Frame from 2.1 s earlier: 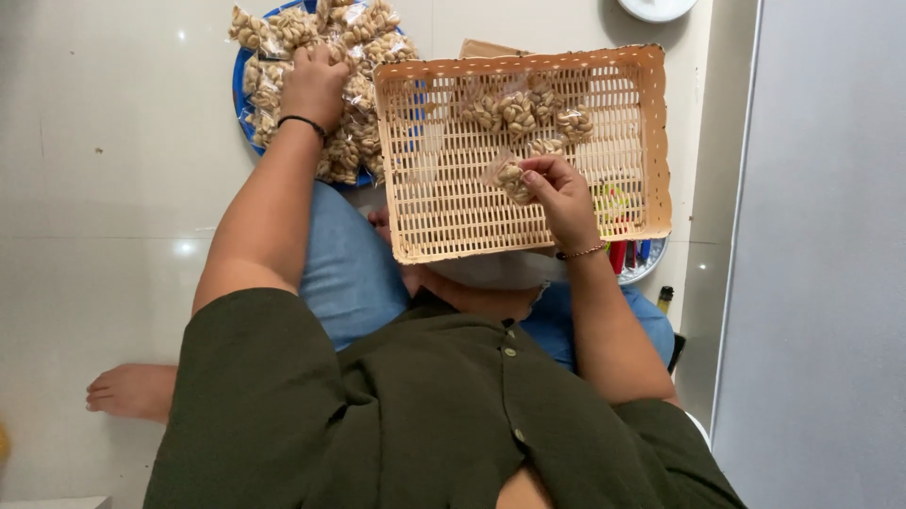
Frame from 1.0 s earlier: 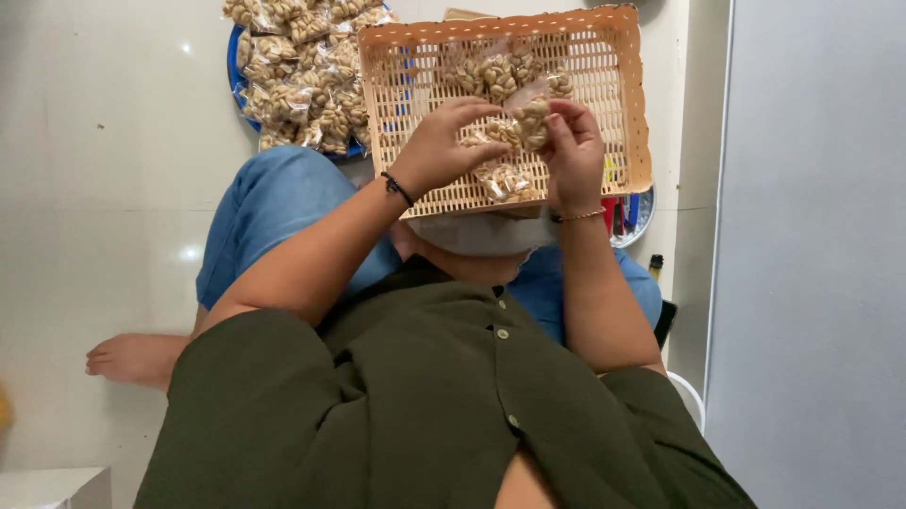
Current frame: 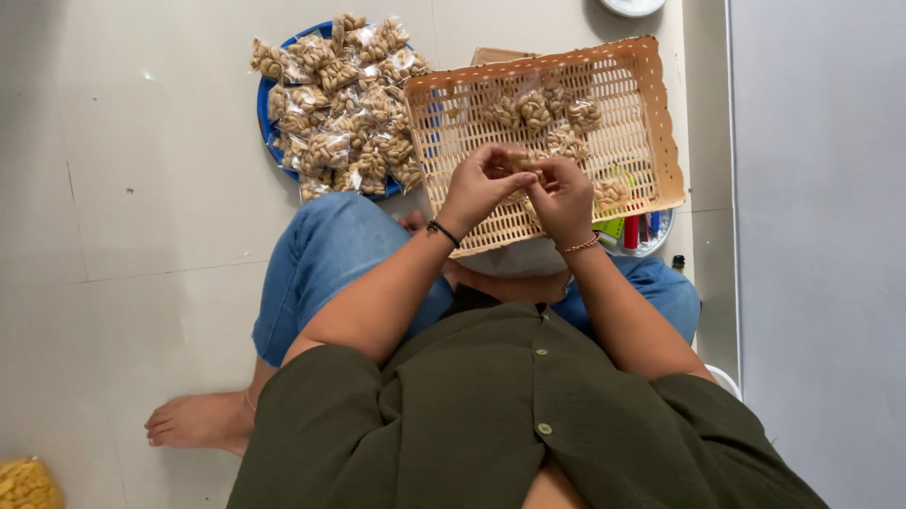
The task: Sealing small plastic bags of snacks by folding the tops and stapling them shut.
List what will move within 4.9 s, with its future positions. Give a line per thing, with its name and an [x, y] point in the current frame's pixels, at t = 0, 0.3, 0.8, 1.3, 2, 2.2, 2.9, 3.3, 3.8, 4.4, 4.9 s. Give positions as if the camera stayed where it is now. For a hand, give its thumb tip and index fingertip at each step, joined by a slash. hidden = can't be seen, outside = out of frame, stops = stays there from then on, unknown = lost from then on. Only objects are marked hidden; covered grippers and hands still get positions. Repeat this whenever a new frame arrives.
small clear bag of snacks: [522, 164] [511, 164] [518, 183] [344, 93] [390, 108] stops
small clear bag of snacks: [524, 173] [524, 173] [524, 173] [524, 173] [524, 173] [524, 173] [513, 170] [524, 151] [555, 176] [557, 182] [537, 193]
left hand: [539, 179]/[518, 150] [514, 163]/[519, 128] [529, 167]/[536, 152] [343, 85]/[347, 71] [343, 89]/[343, 85] [372, 88]/[380, 81] [497, 183]/[496, 167] [521, 168]/[516, 140] [557, 184]/[556, 172] [555, 196]/[556, 180] [527, 162]/[533, 170]
right hand: [518, 169]/[531, 168] [511, 173]/[527, 159] [530, 176]/[526, 187] [575, 175]/[563, 172] outside [803, 506]/[772, 500] [673, 353]/[655, 355] [600, 263]/[589, 258] [556, 183]/[560, 182] [567, 179]/[562, 178] [544, 193]/[552, 184]

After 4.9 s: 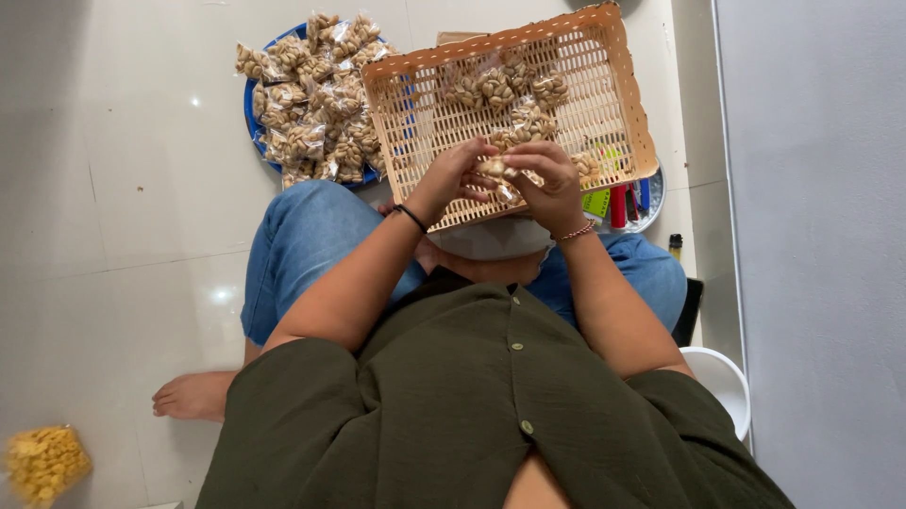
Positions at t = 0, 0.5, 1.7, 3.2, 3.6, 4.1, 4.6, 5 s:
small clear bag of snacks: [491, 170] [492, 146] [502, 166] [499, 150] [503, 160] [503, 161] [514, 149] [489, 149]
left hand: [482, 140]/[497, 150] [494, 161]/[488, 127] [503, 163]/[501, 153] [488, 143]/[494, 137] [498, 154]/[499, 146] [497, 152]/[497, 151] [508, 165]/[497, 137] [491, 148]/[490, 125]
right hand: [502, 171]/[507, 160] [524, 157]/[518, 139] [488, 173]/[493, 158] [506, 160]/[518, 130] [487, 173]/[500, 161] [487, 174]/[498, 167] [507, 155]/[523, 146] [494, 168]/[498, 138]

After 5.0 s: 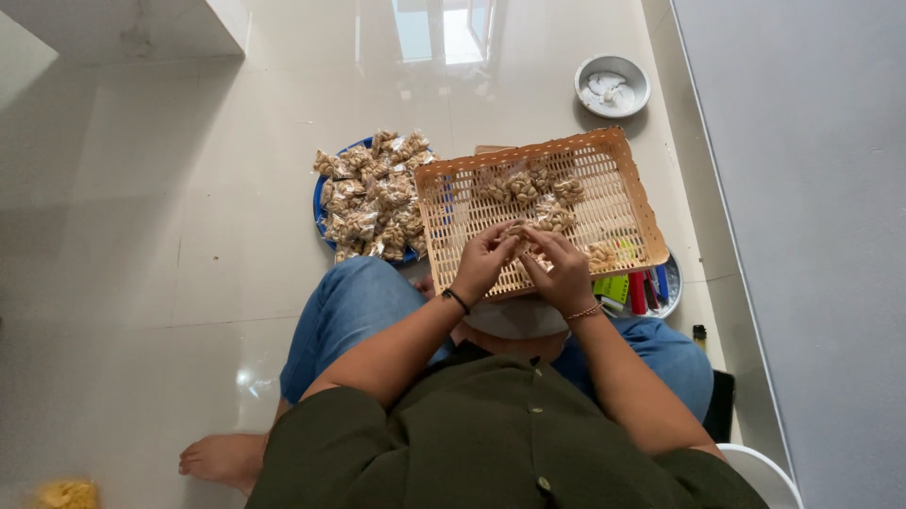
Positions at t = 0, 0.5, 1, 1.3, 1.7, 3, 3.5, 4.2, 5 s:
small clear bag of snacks: [518, 238] [522, 248] [526, 250] [525, 250] [532, 242] [529, 251] [529, 254] [354, 193] [356, 199]
left hand: [519, 237]/[519, 218] [527, 243]/[528, 230] [533, 254]/[531, 238] [530, 250]/[527, 235] [540, 257]/[522, 235] [536, 256]/[538, 243] [537, 262]/[541, 246] [362, 197]/[341, 186] [473, 198]/[470, 186]
right hand: [522, 253]/[526, 227] [515, 263]/[532, 270] [517, 255]/[529, 269] [512, 262]/[528, 269] [526, 253]/[542, 259] [517, 250]/[521, 261] [520, 257]/[523, 247] [522, 265]/[525, 249] [538, 251]/[534, 240]

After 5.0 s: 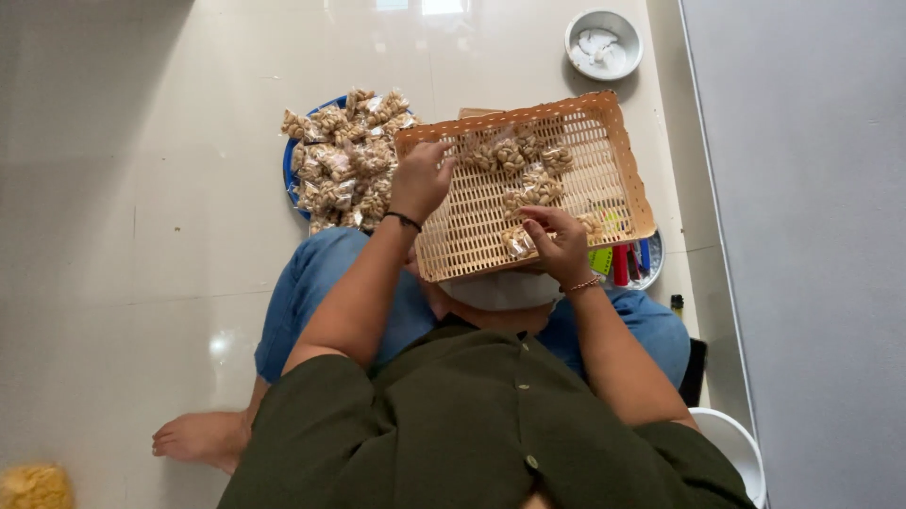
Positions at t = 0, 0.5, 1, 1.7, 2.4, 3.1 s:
small clear bag of snacks: [480, 158] [480, 158] [484, 168] [513, 214] [531, 192] [523, 197]
left hand: [456, 161]/[453, 147] [461, 164]/[456, 162] [482, 169]/[475, 170] [533, 222]/[537, 202] [529, 211]/[514, 183] [517, 201]/[521, 190]
right hand: [524, 218]/[521, 206] [505, 245]/[503, 233] [521, 220]/[531, 190] [519, 228]/[524, 243] [520, 209]/[541, 221] [518, 216]/[520, 232]

